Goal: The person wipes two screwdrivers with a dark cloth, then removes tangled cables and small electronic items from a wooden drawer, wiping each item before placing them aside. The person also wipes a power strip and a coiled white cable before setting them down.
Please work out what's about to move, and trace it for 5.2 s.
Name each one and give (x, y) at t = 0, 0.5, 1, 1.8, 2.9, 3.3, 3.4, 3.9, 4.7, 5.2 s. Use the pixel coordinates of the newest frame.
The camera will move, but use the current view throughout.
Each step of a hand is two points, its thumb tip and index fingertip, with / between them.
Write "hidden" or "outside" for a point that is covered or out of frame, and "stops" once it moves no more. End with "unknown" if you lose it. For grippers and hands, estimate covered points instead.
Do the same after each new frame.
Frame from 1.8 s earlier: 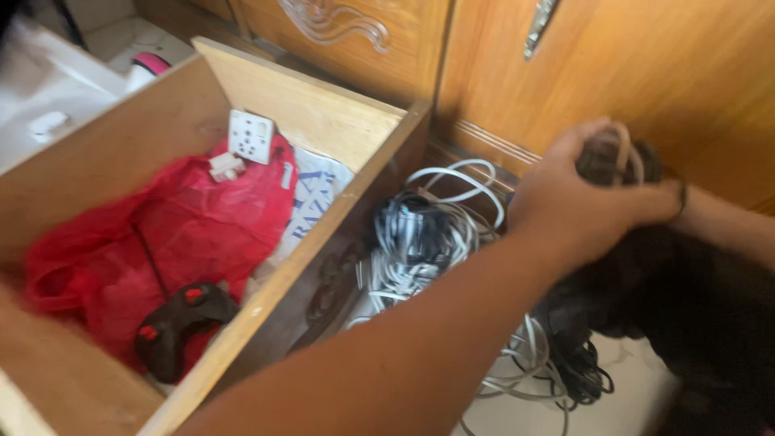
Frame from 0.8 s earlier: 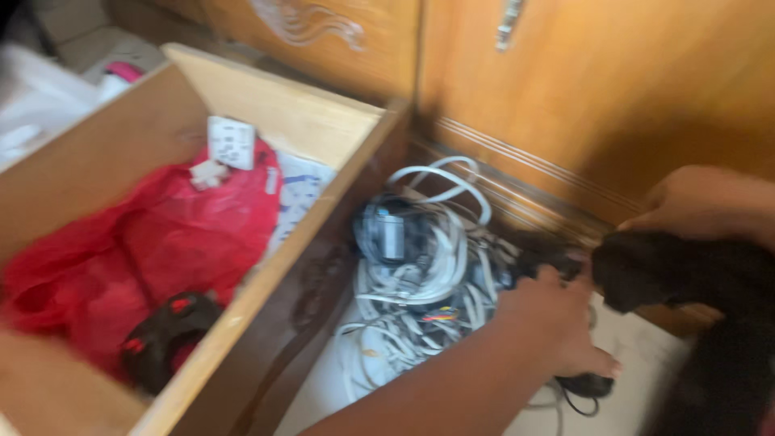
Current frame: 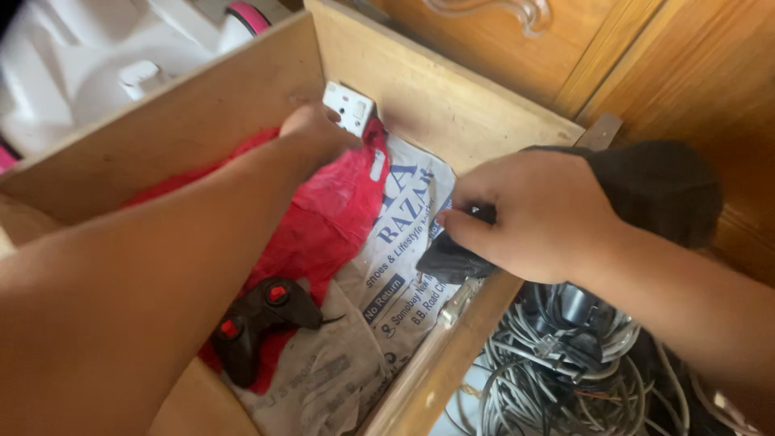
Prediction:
dark cloth: (642, 188) (632, 186) (625, 183) (623, 179) (621, 186) (634, 185) (635, 186) (635, 201) (695, 217) (666, 208)
white wall socket plate: (349, 109) (339, 81) (348, 90) (441, 203) (465, 225) stops
small white switch: (303, 147) (303, 147) (303, 147) (303, 147) (448, 158) (449, 185) hidden hidden hidden (494, 231)
black toy remote with red buttons: (257, 317) (257, 317) (257, 317) hidden hidden hidden hidden (264, 331) (235, 347) outside
left hand: (355, 144)/(332, 123) (353, 103)/(300, 70) (342, 65)/(323, 60) (458, 184)/(448, 181) (452, 177)/(434, 157) (463, 194)/(452, 178) (429, 186)/(417, 179) (263, 319)/(286, 285) (253, 358)/(243, 257) outside/(201, 387)
right hand: (442, 223)/(458, 216) (452, 218)/(462, 215) (444, 215)/(451, 209) (455, 207)/(463, 204) (476, 200)/(489, 203) (479, 203)/(491, 204) (481, 201)/(490, 203) (475, 212)/(480, 206) (495, 194)/(520, 195) (550, 137)/(592, 117)

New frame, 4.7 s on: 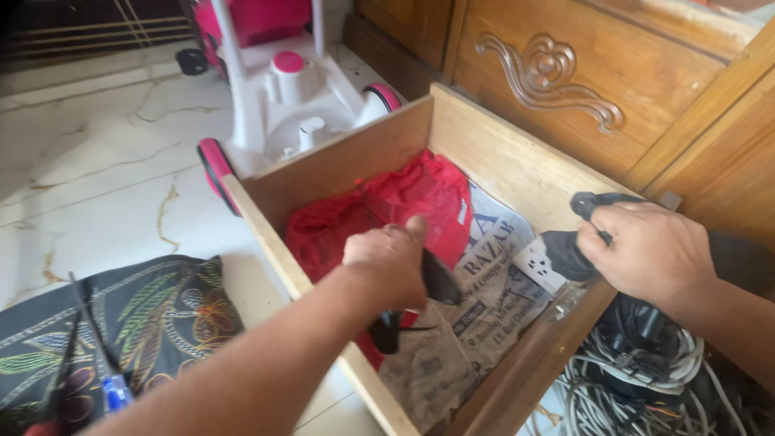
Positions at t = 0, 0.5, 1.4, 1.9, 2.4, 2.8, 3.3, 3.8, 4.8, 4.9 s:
dark cloth: (727, 257) (708, 254) outside outside outside outside (744, 410) outside (663, 277) (652, 272)
black toy remote with red buttons: (412, 291) (422, 423) outside outside hidden hidden hidden hidden hidden hidden
wooden drawer: (424, 260) (424, 260) (424, 260) (410, 255) (420, 260) (431, 272) (425, 273) (431, 278) (423, 275) (423, 275)
black pump wrapped in cord: (639, 327) (639, 327) (639, 327) (639, 327) (639, 327) (639, 327) (643, 346) (726, 347) (566, 230) (558, 225)
left hand: (413, 305)/(410, 242) (453, 394)/(428, 290) outside (576, 328)/(559, 279) (575, 349)/(562, 311) (585, 373)/(575, 336) (573, 373)/(568, 321) (612, 404)/(570, 337) (535, 238)/(576, 266) (543, 257)/(562, 277)
right hand: (586, 228)/(602, 233) (627, 198)/(657, 190) outside outside (746, 285)/(760, 280) (670, 397)/(650, 306) (632, 378)/(641, 305) (769, 354)/(679, 326) (596, 219)/(547, 221) (585, 213)/(542, 215)

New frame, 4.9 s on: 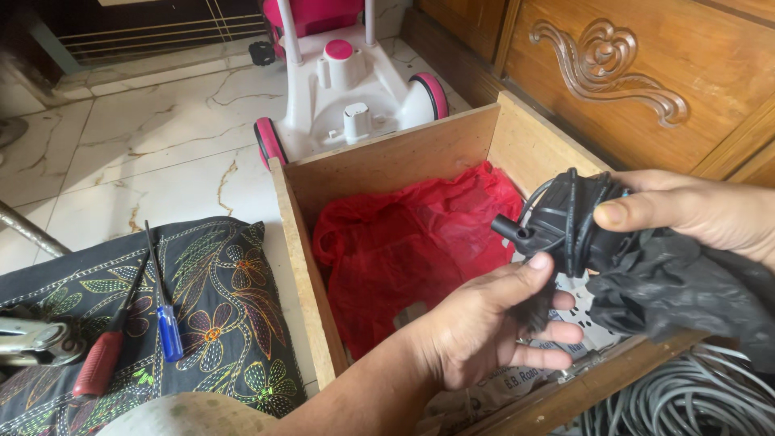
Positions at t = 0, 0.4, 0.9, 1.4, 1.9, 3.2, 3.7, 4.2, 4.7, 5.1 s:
dark cloth: (684, 291) (686, 300) (694, 310) outside outside (755, 259) (748, 254) (772, 268) (771, 305) outside
black pump wrapped in cord: (572, 224) (577, 221) (602, 213) (626, 231) (567, 240) (359, 223) (352, 226) (340, 210) (349, 226) (349, 226)
left hand: (538, 255)/(568, 282) (538, 288)/(543, 271) (552, 266)/(505, 233) (577, 155)/(595, 195) (560, 205)/(543, 229) (351, 244)/(342, 205) (340, 259)/(330, 220) (387, 274)/(352, 210) (573, 276)/(543, 223) outside
right hand: (603, 212)/(563, 214) (607, 215)/(586, 229) (610, 211)/(585, 214) (581, 270)/(619, 181) (595, 289)/(614, 205) (609, 264)/(614, 253) (596, 263)/(602, 254) (612, 265)/(613, 257) (740, 231)/(740, 224) outside

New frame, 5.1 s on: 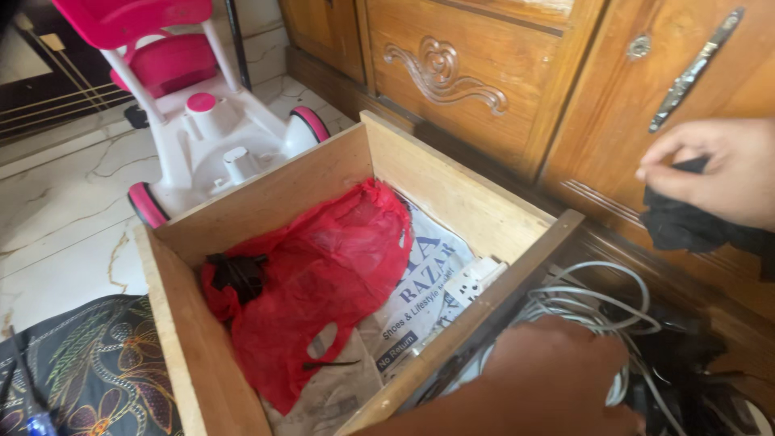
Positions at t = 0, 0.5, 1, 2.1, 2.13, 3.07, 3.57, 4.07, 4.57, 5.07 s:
dark cloth: (696, 224) (727, 362) (731, 329) (701, 402) (702, 403) (743, 269) (691, 264) (624, 258) (533, 250) (613, 202)
coiled gray-white cable: (569, 321) (557, 340) (562, 331) (555, 346) (555, 346) (613, 258) (446, 181) (392, 195) (410, 159) (427, 166)
loose gray-white cable length: hidden hidden hidden hidden hidden hidden (549, 322) (511, 328) (528, 347) (523, 325)
left hand: (620, 420)/(598, 371) outside/(605, 342) (629, 400)/(565, 285) (582, 400)/(501, 307) (583, 402)/(500, 308) (712, 259)/(563, 205) (440, 155)/(435, 141) (359, 156)/(381, 156) (377, 79)/(409, 97) (428, 158)/(397, 110)
right hand: (639, 184)/(638, 176) (643, 348)/(629, 333) (644, 297)/(643, 299) (624, 364)/(594, 352) (624, 363)/(595, 353) (648, 187)/(616, 186) unknown

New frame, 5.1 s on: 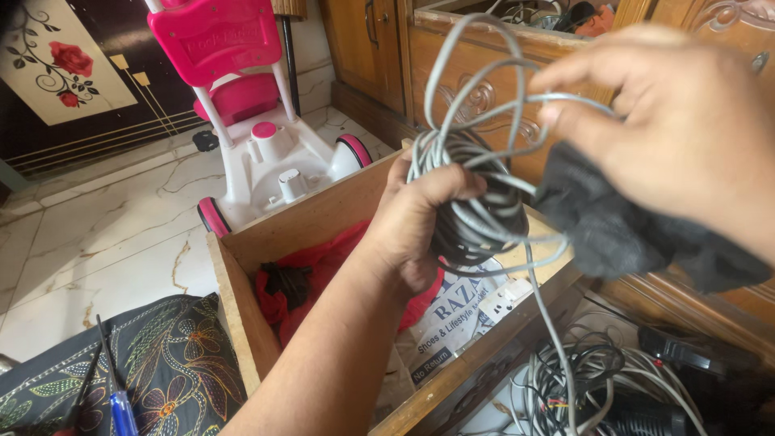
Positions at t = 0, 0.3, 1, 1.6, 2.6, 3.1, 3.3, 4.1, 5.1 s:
dark cloth: (630, 230) (662, 206) (566, 254) (677, 256) (724, 264) (659, 269) (639, 280) (612, 298) (631, 321)
coiled gray-white cable: (470, 194) (469, 226) (476, 186) (422, 147) (354, 138) (474, 131) (495, 142) (472, 175) (497, 248)
loose gray-white cable length: (551, 333) (561, 344) (565, 339) (538, 289) (620, 146) (676, 265) (722, 365) hidden hidden
left hand: (473, 187)/(446, 147) (473, 220)/(458, 181) (447, 113)/(472, 134) (372, 113)/(400, 106) (295, 101)/(330, 89) (401, 118)/(429, 106) (443, 134)/(477, 127) (454, 179)/(409, 149) (471, 245)/(496, 199)
right hand: (545, 124)/(538, 84) (587, 107)/(576, 91) (503, 209)/(477, 160) (564, 172)/(563, 138) (674, 176)/(660, 198) (626, 69)/(563, 113) (683, 33)/(553, 70) (506, 206)/(560, 161) (543, 218)/(505, 233)

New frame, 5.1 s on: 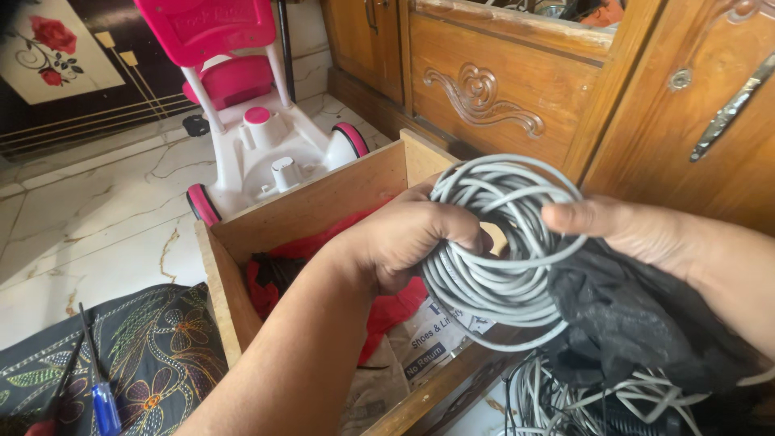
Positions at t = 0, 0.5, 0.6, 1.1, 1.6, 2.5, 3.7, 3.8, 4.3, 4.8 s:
dark cloth: (642, 321) (585, 321) (569, 309) (519, 286) (522, 307) (513, 309) (512, 305) (523, 306) (726, 170) outside
coiled gray-white cable: (503, 242) (472, 231) (468, 219) (460, 189) (399, 219) stops
left hand: (475, 239)/(501, 191) (452, 228)/(456, 182) (458, 213)/(452, 176) (458, 197)/(469, 207) (394, 216)/(407, 218) (395, 201)/(378, 230) (336, 211)/(329, 211) (348, 199)/(341, 192) (675, 210)/(641, 183) outside
right hand: (552, 211)/(508, 226) (497, 230)/(475, 219) (499, 215)/(482, 199) (497, 182)/(474, 194) (472, 247)/(482, 237) (479, 249)/(482, 258) (483, 248)/(482, 257) (491, 241)/(493, 248) (640, 157)/(620, 156) outside/(773, 121)

